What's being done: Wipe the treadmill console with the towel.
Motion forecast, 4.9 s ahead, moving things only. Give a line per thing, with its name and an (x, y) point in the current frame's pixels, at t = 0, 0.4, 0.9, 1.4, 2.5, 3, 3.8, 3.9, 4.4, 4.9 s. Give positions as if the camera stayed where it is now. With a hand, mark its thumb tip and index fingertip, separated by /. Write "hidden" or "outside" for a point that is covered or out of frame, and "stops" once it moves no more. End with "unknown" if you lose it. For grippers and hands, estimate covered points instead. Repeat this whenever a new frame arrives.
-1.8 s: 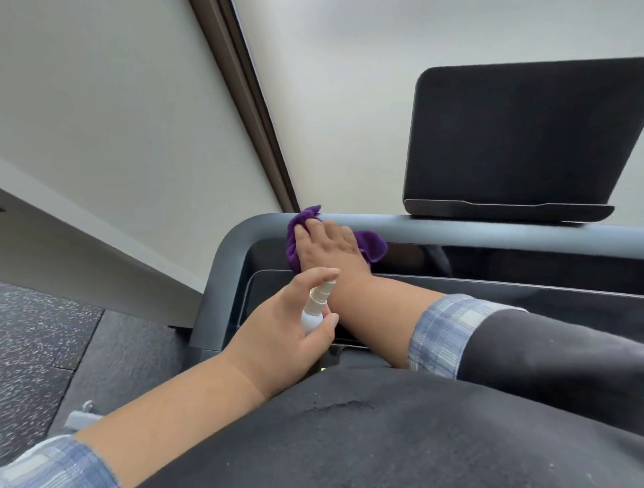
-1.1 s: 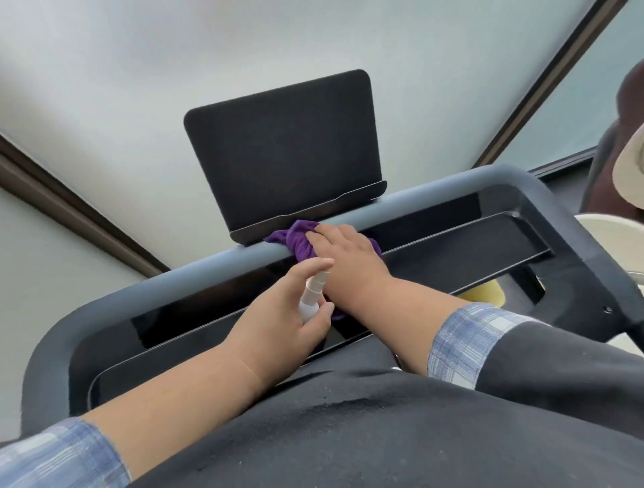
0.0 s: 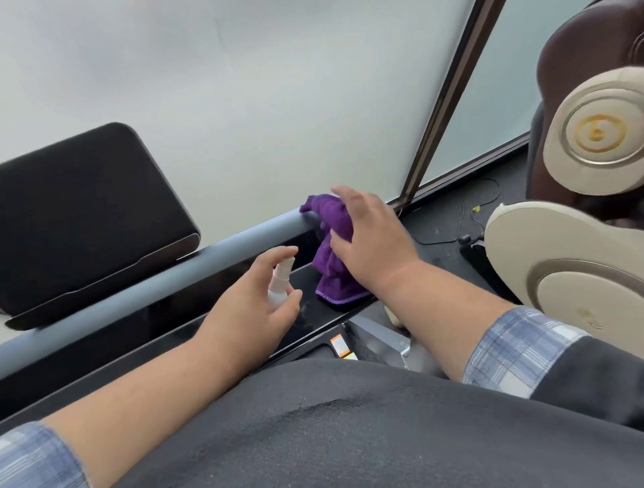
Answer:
purple towel: (333, 247) (404, 261) (407, 272) (390, 259) (380, 254) (363, 235) (238, 250) (232, 254) (305, 228) (272, 239)
small white and blue spray bottle: (278, 292) (318, 281) (322, 283) (311, 293) (302, 294) (292, 302) (267, 313) (265, 316) (237, 331) (231, 342)
left hand: (297, 296)/(300, 256) (336, 287)/(339, 245) (340, 289)/(343, 248) (329, 298)/(330, 256) (322, 296)/(321, 255) (310, 304)/(308, 262) (288, 309)/(277, 269) (287, 311)/(276, 269) (258, 327)/(247, 285) (256, 343)/(249, 299)
right hand: (333, 233)/(334, 190) (387, 283)/(422, 231) (396, 292)/(420, 239) (387, 292)/(397, 232) (370, 281)/(384, 226) (363, 268)/(364, 213) (246, 282)/(218, 240) (245, 281)/(216, 242) (299, 246)/(302, 202) (268, 249)/(269, 220)

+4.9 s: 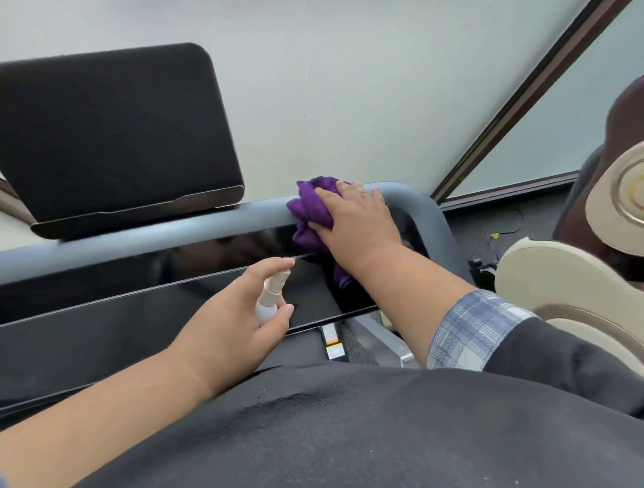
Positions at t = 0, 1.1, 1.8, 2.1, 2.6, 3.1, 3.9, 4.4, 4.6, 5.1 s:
purple towel: (316, 211) (451, 348) (429, 333) (410, 322) (360, 299) (446, 284) (411, 222) (258, 222) (263, 224) (256, 227)
small white and blue spray bottle: (267, 306) (446, 255) hidden hidden hidden (332, 249) (316, 291) (258, 299) (257, 301) (242, 298)
left hand: (289, 313)/(296, 267) (438, 261)/(465, 237) (357, 210)/(371, 186) (328, 206)/(344, 186) (264, 229)/(270, 204) (337, 257)/(346, 220) (324, 293)/(338, 254) (272, 301)/(275, 258) (272, 304)/(275, 260) (255, 301)/(257, 257)
right hand: (310, 221)/(317, 192) (447, 382)/(450, 331) (419, 361)/(413, 320) (400, 347)/(391, 317) (356, 326)/(344, 300) (438, 285)/(449, 245) (401, 241)/(415, 192) (271, 255)/(253, 207) (282, 247)/(265, 203) (263, 250)/(257, 200)

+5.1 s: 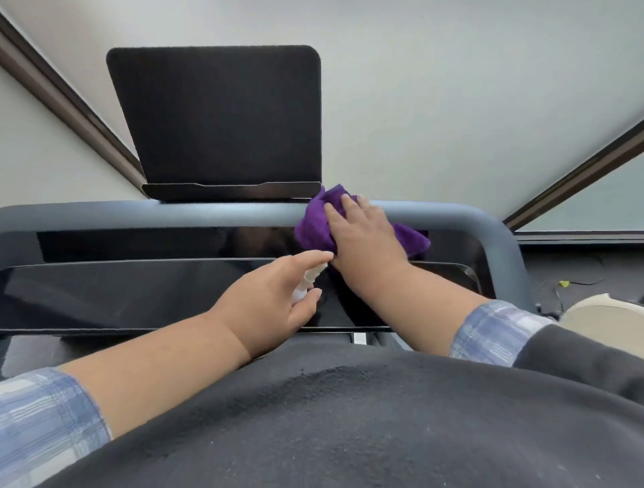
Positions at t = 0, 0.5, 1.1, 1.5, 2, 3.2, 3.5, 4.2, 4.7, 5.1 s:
purple towel: (324, 223) (453, 235) (337, 266) (423, 275) (381, 275) outside outside hidden hidden hidden
small white and blue spray bottle: (303, 288) (334, 290) (308, 283) (369, 296) (346, 300) (350, 458) outside outside outside hidden
left hand: (313, 293)/(326, 253) (347, 297)/(362, 255) (323, 286)/(330, 248) (379, 303)/(399, 271) (360, 308)/(379, 275) outside outside unknown
right hand: (325, 247)/(330, 198) (455, 253)/(472, 211) (327, 323)/(319, 276) (427, 303)/(429, 279) (369, 309)/(380, 281) outside outside unknown

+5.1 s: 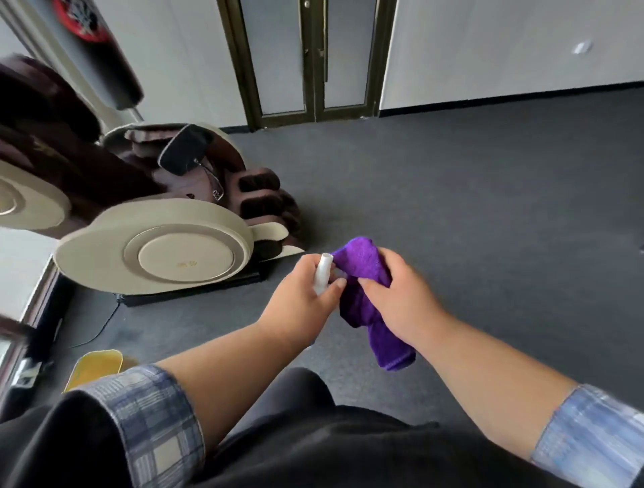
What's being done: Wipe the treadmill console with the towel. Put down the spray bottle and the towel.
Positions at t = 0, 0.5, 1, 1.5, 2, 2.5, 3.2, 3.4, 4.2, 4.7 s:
purple towel: (367, 297) (312, 208) (188, 200) (42, 218) outside outside outside outside outside outside
small white and blue spray bottle: (321, 284) (286, 213) (159, 217) (3, 252) outside outside outside stops
left hand: (343, 279)/(335, 269) (296, 203)/(291, 196) (171, 205)/(154, 205) (12, 244)/outside outside outside unknown
right hand: (361, 277)/(361, 252) (308, 198)/(303, 181) (186, 196)/(171, 188) (30, 218)/(16, 225) outside outside outside outside outside outside

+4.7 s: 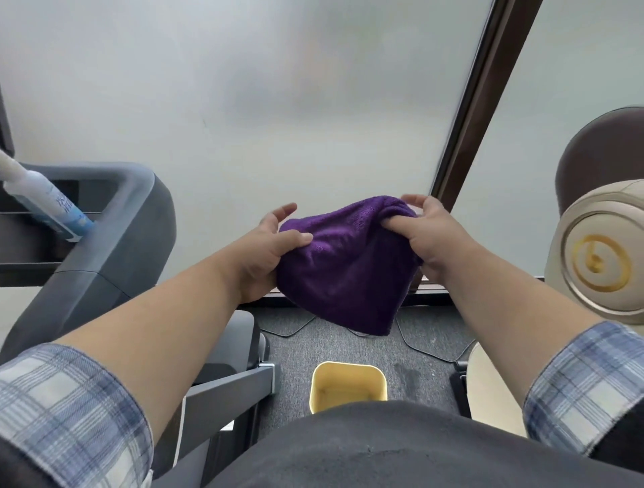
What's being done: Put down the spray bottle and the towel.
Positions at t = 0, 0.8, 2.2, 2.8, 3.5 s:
purple towel: (347, 264) (336, 279) (330, 254) (341, 314) (345, 389)
left hand: (313, 235)/(301, 205) (293, 256)/(306, 226) (314, 238)/(327, 229) (333, 306)/(314, 284) (329, 402)/(316, 374)
right hand: (378, 215)/(398, 199) (371, 295)/(364, 249) (355, 227)/(364, 223) (358, 316)/(352, 302) (367, 394)/(375, 377)

